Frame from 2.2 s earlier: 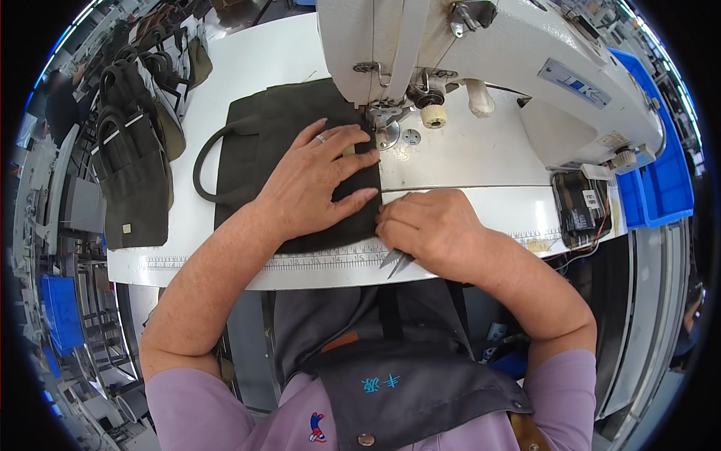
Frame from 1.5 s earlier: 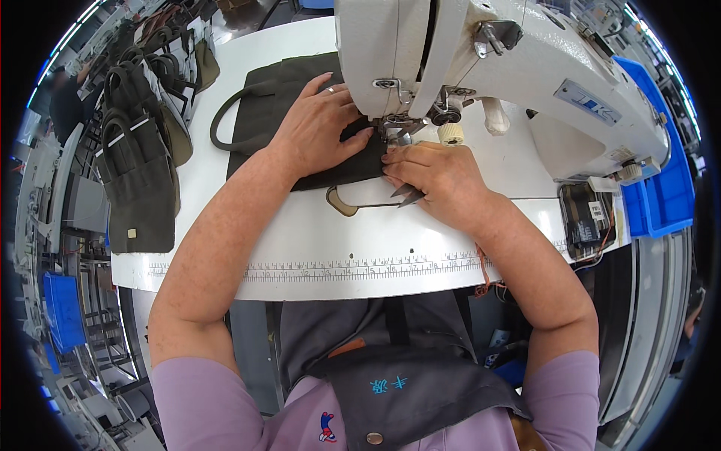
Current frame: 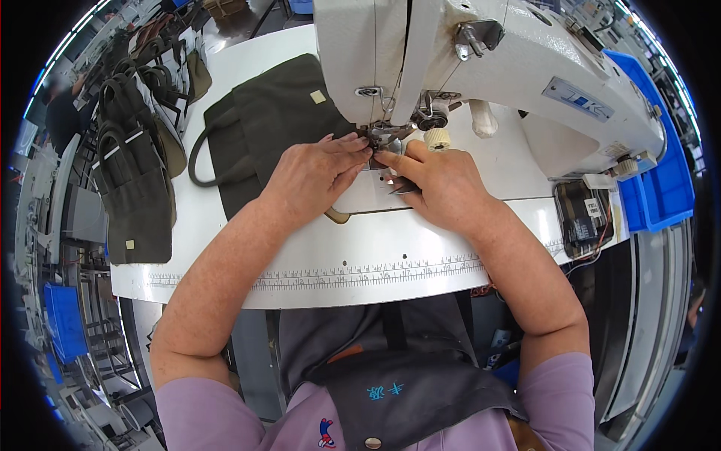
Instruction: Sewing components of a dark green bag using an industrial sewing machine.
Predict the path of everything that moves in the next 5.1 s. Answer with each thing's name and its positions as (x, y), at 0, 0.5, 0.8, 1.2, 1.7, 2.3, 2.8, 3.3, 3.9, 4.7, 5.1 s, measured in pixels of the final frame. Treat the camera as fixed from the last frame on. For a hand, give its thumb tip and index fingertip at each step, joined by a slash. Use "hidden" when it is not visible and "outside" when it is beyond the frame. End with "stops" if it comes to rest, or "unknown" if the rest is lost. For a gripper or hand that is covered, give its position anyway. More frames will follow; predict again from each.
dark green bag panel with handle: (282, 138) (276, 140) (276, 141) (266, 153) (268, 196) (288, 227) (293, 223) (302, 218) (306, 220) (305, 220) (300, 216)
metal thread snips on a cord: (406, 186) (402, 183) (403, 184) (400, 184) (402, 183) (396, 182) (408, 180) (406, 175) (392, 202) (392, 204) (392, 208)
left hand: (356, 168)/(364, 152) (352, 161)/(364, 146) (352, 161)/(364, 146) (352, 166)/(362, 148) (347, 175)/(360, 148) (369, 186)/(362, 154) (364, 172)/(360, 147) (348, 253)/(365, 232) (349, 241)/(352, 236) (350, 253)/(373, 206) (350, 255)/(371, 208)
right hand: (399, 187)/(381, 155) (396, 186)/(381, 154) (397, 188)/(381, 154) (395, 187)/(382, 155) (394, 187)/(381, 154) (393, 185)/(382, 153) (403, 183)/(396, 155) (408, 182)/(404, 165) (394, 203)/(395, 197) (404, 206)/(412, 204) (399, 209)/(399, 202)

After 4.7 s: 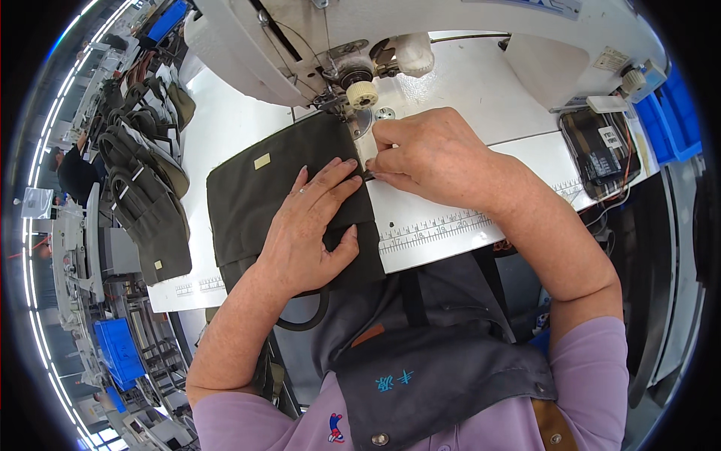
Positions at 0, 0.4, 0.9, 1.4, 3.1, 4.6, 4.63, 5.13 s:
dark green bag panel with handle: (293, 207) (287, 205) (285, 207) (283, 202) (274, 164) (266, 230) (267, 231) (238, 261)
metal thread snips on a cord: (376, 174) (378, 177) (397, 187) (394, 189) (388, 179) (406, 122) stops
left hand: (346, 231)/(357, 180) (346, 232)/(356, 182) (349, 232)/(359, 182) (353, 227)/(352, 179) (327, 181)/(346, 147) (335, 300)/(326, 215) (333, 314)/(320, 229) (204, 316)/(186, 314)
right hand: (389, 173)/(398, 169) (385, 177)/(384, 170) (398, 190)/(377, 171) (399, 195)/(378, 178) (391, 181)/(377, 166) (405, 128)/(392, 115) stops

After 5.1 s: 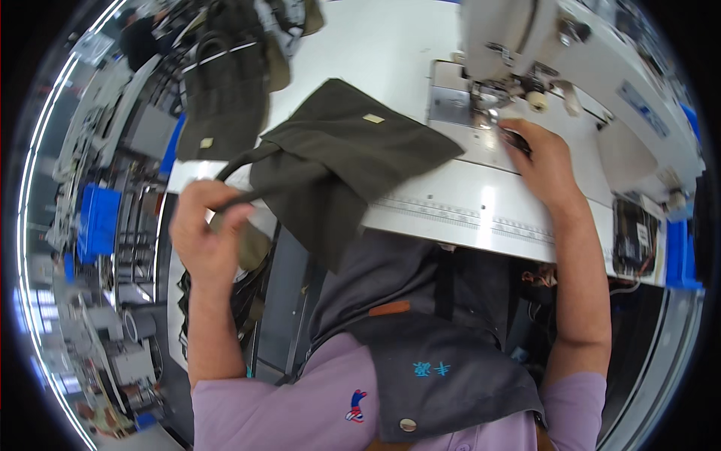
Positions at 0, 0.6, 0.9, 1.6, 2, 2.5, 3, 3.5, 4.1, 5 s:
dark green bag panel with handle: (344, 163) (147, 257) (168, 260) (216, 249) (191, 240) (218, 245) (221, 241) (247, 241) stops
metal thread snips on a cord: (515, 140) (526, 137) (532, 137) (538, 138) (538, 139) (542, 138) (532, 144) (521, 145) (519, 146) (532, 138)
left hand: (255, 205)/(232, 194) (115, 286)/(125, 288) (149, 271)/(153, 273) (208, 283)/(201, 278) (192, 251)/(187, 244) (219, 262)/(208, 248) (246, 262)/(230, 243) (197, 225)/(190, 233) (274, 64)/(248, 67) (207, 71)/(215, 70)
right hand: (510, 142)/(504, 125) (517, 132)/(511, 117) (520, 130)/(515, 117) (525, 133)/(519, 120) (525, 132)/(522, 118) (529, 133)/(524, 120) (520, 140)/(517, 124) (517, 150)/(508, 127) (514, 153)/(506, 128) (521, 139)/(524, 122)

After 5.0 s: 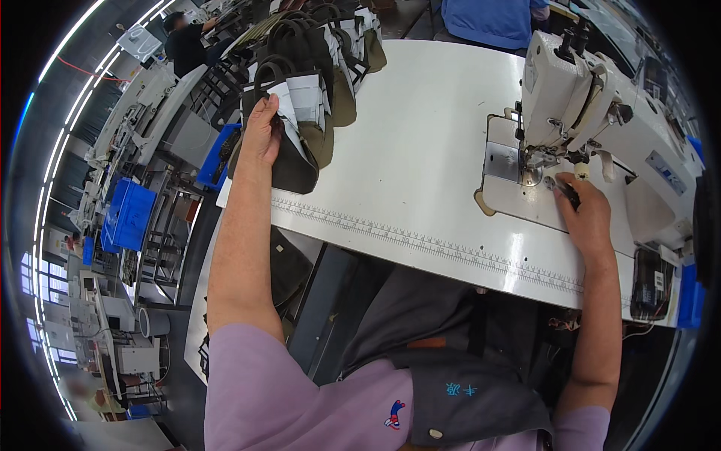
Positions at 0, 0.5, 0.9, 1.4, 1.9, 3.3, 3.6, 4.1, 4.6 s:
dark green bag panel with handle: (276, 141) (279, 147) (285, 146) (226, 182) (410, 209) (418, 223) stops
metal thread snips on a cord: (569, 194) (588, 192) (588, 192) (588, 192) (588, 192) (526, 202) (525, 203) (535, 200) (527, 206)
left hand: (271, 94)/(278, 95) (269, 102)/(279, 97) (273, 106)/(282, 97) (166, 114)/(171, 94) (479, 154)/(468, 162) (496, 201)/(499, 190) (498, 201)/(500, 190) (497, 202)/(494, 197) (499, 201)/(500, 191)
right hand: (560, 194)/(563, 177) (534, 218)/(537, 210) (326, 147)/(312, 127) (310, 174)/(308, 143) (507, 290)/(508, 265) (532, 210)/(527, 196) (530, 209)/(528, 200) (535, 211)/(529, 198) (530, 211)/(531, 204)

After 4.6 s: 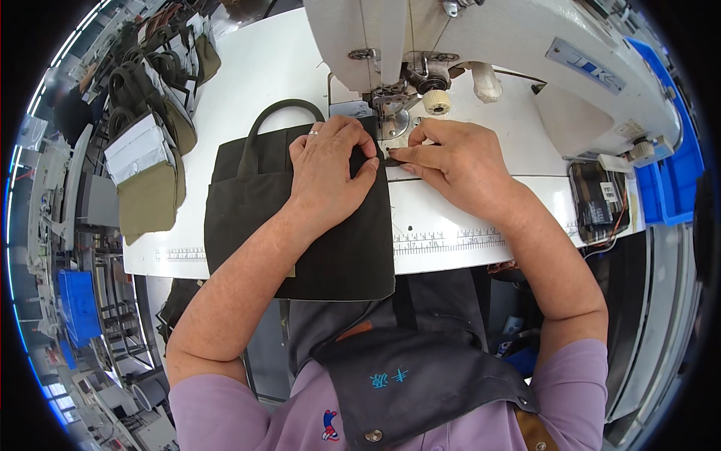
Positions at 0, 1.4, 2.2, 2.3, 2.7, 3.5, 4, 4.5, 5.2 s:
dark green bag panel with handle: (300, 214) (305, 171) (307, 166) stops
metal thread snips on a cord: (401, 161) (419, 136) (464, 100) (462, 102) (455, 111) (442, 129) (417, 133) stops
left hand: (368, 166)/(366, 155) (373, 146)/(372, 120) (374, 144)/(368, 116) (376, 144)/(369, 115) (375, 150)/(369, 118) (372, 139)/(363, 111) (379, 158)/(363, 148) (360, 153)/(357, 153) (374, 170)/(380, 144)
right hand: (407, 166)/(406, 157) (419, 146)/(417, 126) (435, 89)/(435, 92) (440, 79)/(433, 88) (437, 76)/(424, 81) (411, 126)/(424, 130) (416, 140)/(415, 125) (406, 148)/(402, 142) (417, 151)/(415, 144)

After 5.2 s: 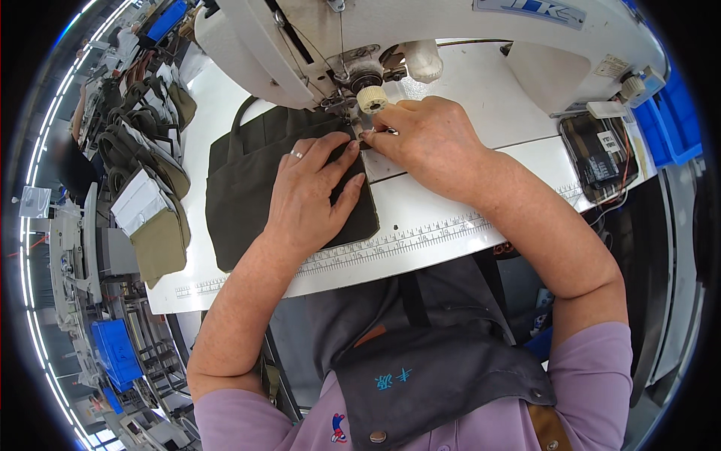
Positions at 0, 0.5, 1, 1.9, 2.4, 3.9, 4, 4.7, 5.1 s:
dark green bag panel with handle: (290, 186) (287, 182) (282, 165) (278, 158) (274, 156) (261, 133) (260, 133) (274, 205) (277, 206)
metal thread snips on a cord: (384, 133) (394, 177) (388, 162) (407, 179) (387, 196) (395, 159) stops
left hand: (353, 176)/(354, 149) (356, 190)/(354, 158) (354, 164)/(349, 133) (344, 200)/(346, 186) (343, 193)/(341, 183) (310, 148)/(343, 125) (309, 148)/(343, 124) (338, 177)/(349, 137) (339, 171)/(348, 129)
right hand: (392, 147)/(388, 140) (396, 173)/(375, 155) (391, 162)/(369, 134) (400, 178)/(381, 167) (379, 178)/(369, 172) (396, 163)/(369, 131) stops

